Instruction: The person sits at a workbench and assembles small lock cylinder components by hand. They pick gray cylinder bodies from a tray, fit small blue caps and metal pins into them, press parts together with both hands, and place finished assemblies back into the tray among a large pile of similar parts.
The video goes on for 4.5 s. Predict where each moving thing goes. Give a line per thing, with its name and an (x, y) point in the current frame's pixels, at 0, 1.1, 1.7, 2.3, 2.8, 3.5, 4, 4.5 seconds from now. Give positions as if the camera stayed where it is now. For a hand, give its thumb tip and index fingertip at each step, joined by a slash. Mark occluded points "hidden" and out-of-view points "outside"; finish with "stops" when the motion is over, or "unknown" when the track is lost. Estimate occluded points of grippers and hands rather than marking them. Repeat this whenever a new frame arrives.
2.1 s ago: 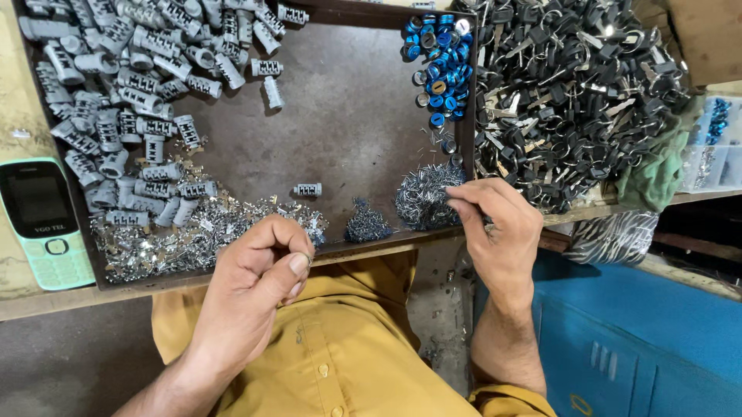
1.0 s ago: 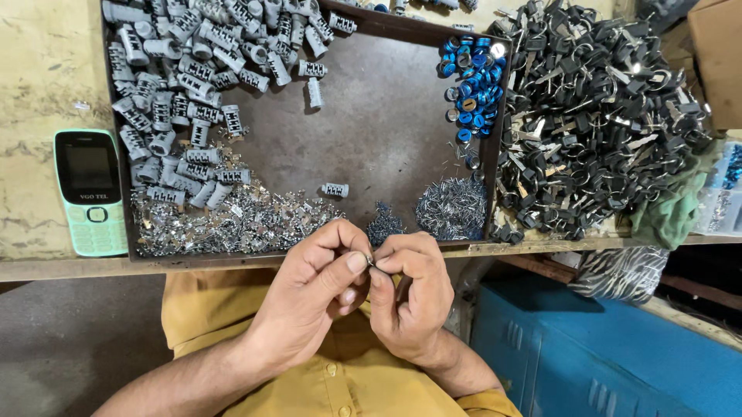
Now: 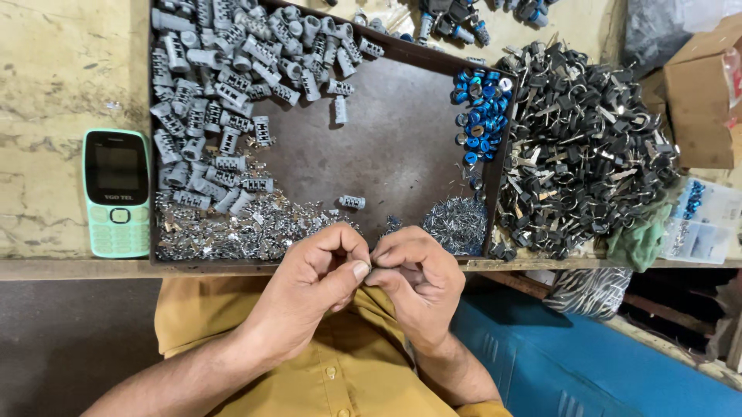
gray lock cylinder: (351, 202) (373, 268) (370, 279) (350, 245) hidden hidden hidden hidden
blue lock cap: hidden hidden hidden hidden hidden (375, 249) (357, 260) (371, 240)
left hand: (365, 266)/(361, 267) (359, 267)/(352, 273) (364, 276)/(349, 275) (352, 255)/(348, 251) (345, 251)/(347, 240) (368, 268)/(363, 257) (360, 269)/(355, 219) (370, 246)/(369, 232)
right hand: (375, 269)/(386, 257) (380, 270)/(381, 254) (378, 278)/(382, 265) (422, 209)/(429, 193) (453, 171)/(459, 164) (383, 258)/(379, 231) (358, 310)/(368, 257) (523, 182)/(545, 152)

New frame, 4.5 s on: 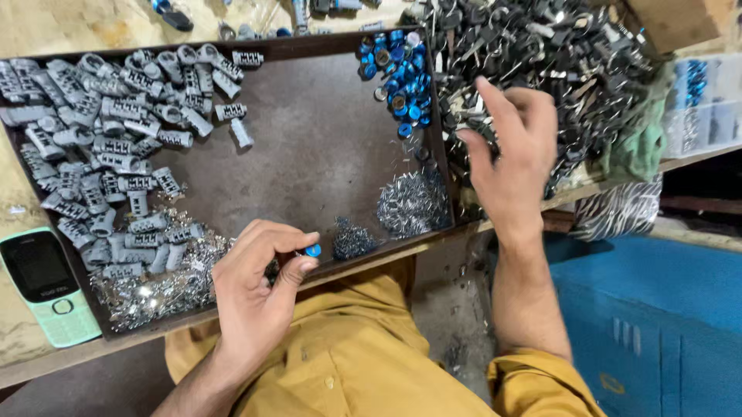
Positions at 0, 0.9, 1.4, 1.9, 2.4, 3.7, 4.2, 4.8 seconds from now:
gray lock cylinder: hidden hidden hidden hidden (258, 275) hidden hidden (295, 205)
blue lock cap: (312, 249) (325, 254) (313, 268) (324, 265) (279, 271) (314, 289) (310, 303) (298, 213)
pair of black-headed keys on a ring: hidden (368, 251) (358, 287) (337, 271) hidden (327, 282) (322, 288) (320, 192)
left hand: (314, 255)/(308, 242) (313, 262)/(319, 248) (302, 277)/(302, 256) (310, 282)/(305, 259) (272, 276)/(274, 261) (296, 290)/(296, 275) (271, 311)/(278, 292) (246, 295)/(211, 258)
right hand: (464, 134)/(472, 96) (380, 259)/(374, 225) (350, 271)/(350, 263) (335, 262)/(322, 222) (344, 277)/(328, 250) (327, 289)/(301, 252) (293, 308)/(264, 242) (279, 205)/(264, 188)

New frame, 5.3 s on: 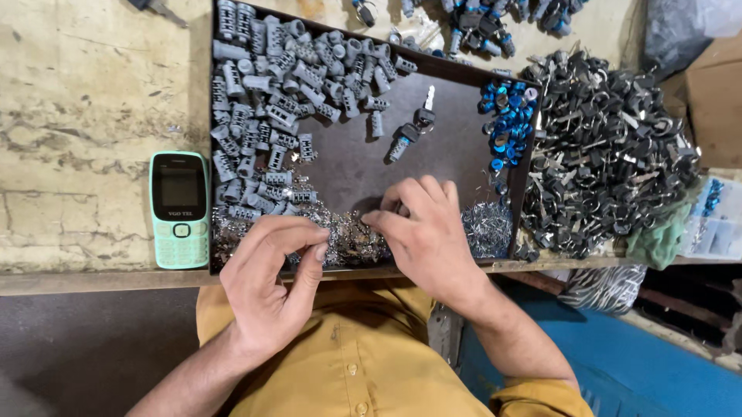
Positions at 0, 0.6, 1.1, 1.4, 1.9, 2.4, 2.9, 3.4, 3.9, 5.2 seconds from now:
left hand: (319, 243)/(316, 236) (328, 245)/(325, 237) (365, 293)/(361, 282) (388, 313)/(384, 313) (379, 281)/(371, 278) (374, 275)/(367, 272) (376, 275)/(368, 275) (376, 278)/(365, 277) (381, 283)/(374, 281) (410, 275)/(406, 280)
right hand: (380, 224)/(369, 219) (376, 208)/(379, 200) (377, 288)/(387, 281) (394, 312)/(411, 308) (446, 246)/(448, 230) (451, 231)/(448, 220) (447, 240)/(443, 229) (464, 223)/(471, 221) (449, 217)/(453, 209) (424, 279)/(434, 276)

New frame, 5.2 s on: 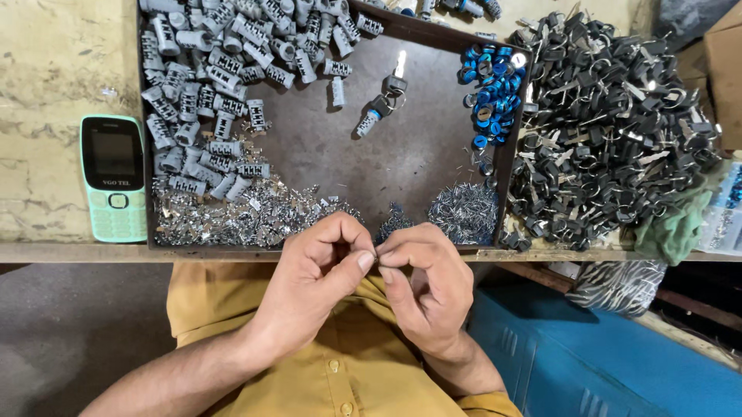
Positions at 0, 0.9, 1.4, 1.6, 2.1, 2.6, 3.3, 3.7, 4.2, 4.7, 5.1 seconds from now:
gray lock cylinder: (337, 93) (337, 93) (337, 93) (337, 93) (337, 93) (337, 93) (337, 93) (334, 139) (328, 202) (355, 248) (354, 256)
left hand: (370, 256)/(364, 261) (372, 260)/(371, 260) (369, 257)/(370, 260) (371, 255)/(371, 261) (391, 249)/(386, 259) (386, 249)/(388, 253) (382, 253)/(379, 257) (330, 234)/(325, 242) (298, 219)/(293, 227) (335, 246)/(327, 251) (340, 255)/(329, 256)
right hand: (381, 260)/(391, 256) (386, 261)/(392, 249) (477, 231)/(483, 215) (490, 231)/(497, 219) (422, 264)/(427, 262) (395, 257)/(412, 256) (393, 256)/(410, 247) (320, 109)/(318, 57) (330, 213)/(331, 193) (355, 250)/(358, 232) (352, 256)/(365, 242)

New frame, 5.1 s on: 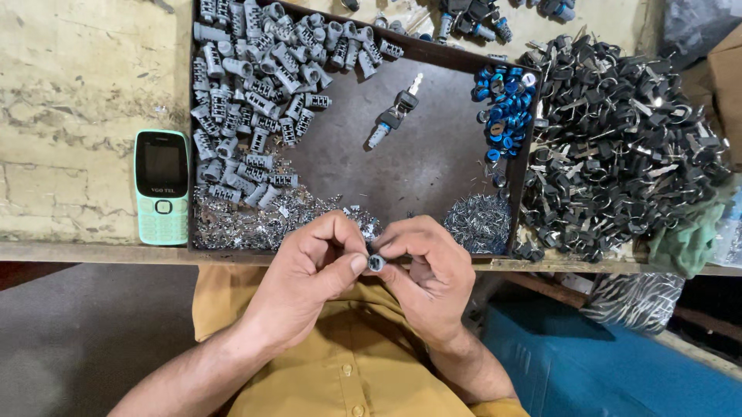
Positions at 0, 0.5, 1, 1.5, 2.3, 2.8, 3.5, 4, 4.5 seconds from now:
gray lock cylinder: (376, 263) (376, 271) (379, 251) (379, 247) (399, 187) stops
left hand: (363, 263)/(353, 263) (372, 268)/(354, 266) (365, 253)/(363, 256) (368, 251)/(358, 249) (360, 229)/(357, 239) (368, 245)/(363, 252) (370, 257)/(369, 259) (336, 243)/(332, 246) (328, 240)/(324, 243)
right hand: (374, 263)/(387, 250) (383, 263)/(390, 257) (387, 247)/(397, 238) (387, 244)/(396, 237) (370, 242)/(384, 219) (377, 254)/(388, 239) (388, 255)/(387, 247) (427, 212)/(432, 201) (365, 188)/(371, 182)

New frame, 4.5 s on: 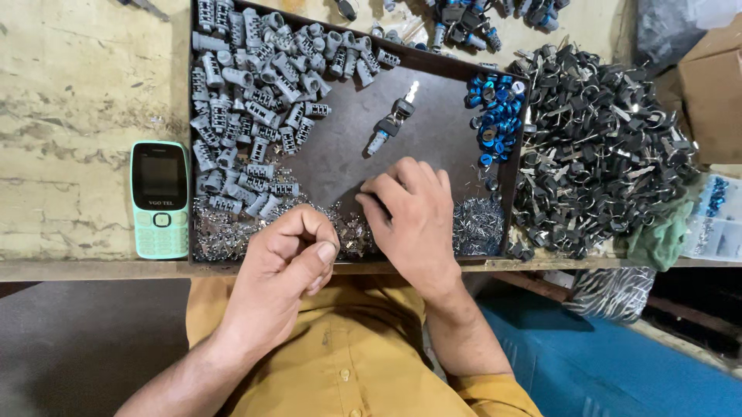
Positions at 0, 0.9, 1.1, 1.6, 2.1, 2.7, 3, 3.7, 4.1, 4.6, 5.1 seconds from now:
left hand: (333, 249)/(328, 252) (334, 245)/(327, 249) (333, 244)/(325, 247) (338, 241)/(333, 245) (330, 237)/(325, 241) (337, 236)/(337, 241) (351, 246)/(351, 250) (364, 257)/(362, 261) (364, 261)/(365, 261) (367, 260)/(363, 260) (354, 252)/(350, 257)
right hand: (365, 196)/(372, 189) (374, 195)/(368, 184) (370, 199)/(353, 189) (360, 217)/(363, 206) (345, 187)/(344, 178) (351, 247)/(365, 240) (365, 251)/(379, 246) (381, 260)/(394, 255) (378, 267)/(391, 261) (375, 270)/(390, 263) (422, 212)/(432, 192)

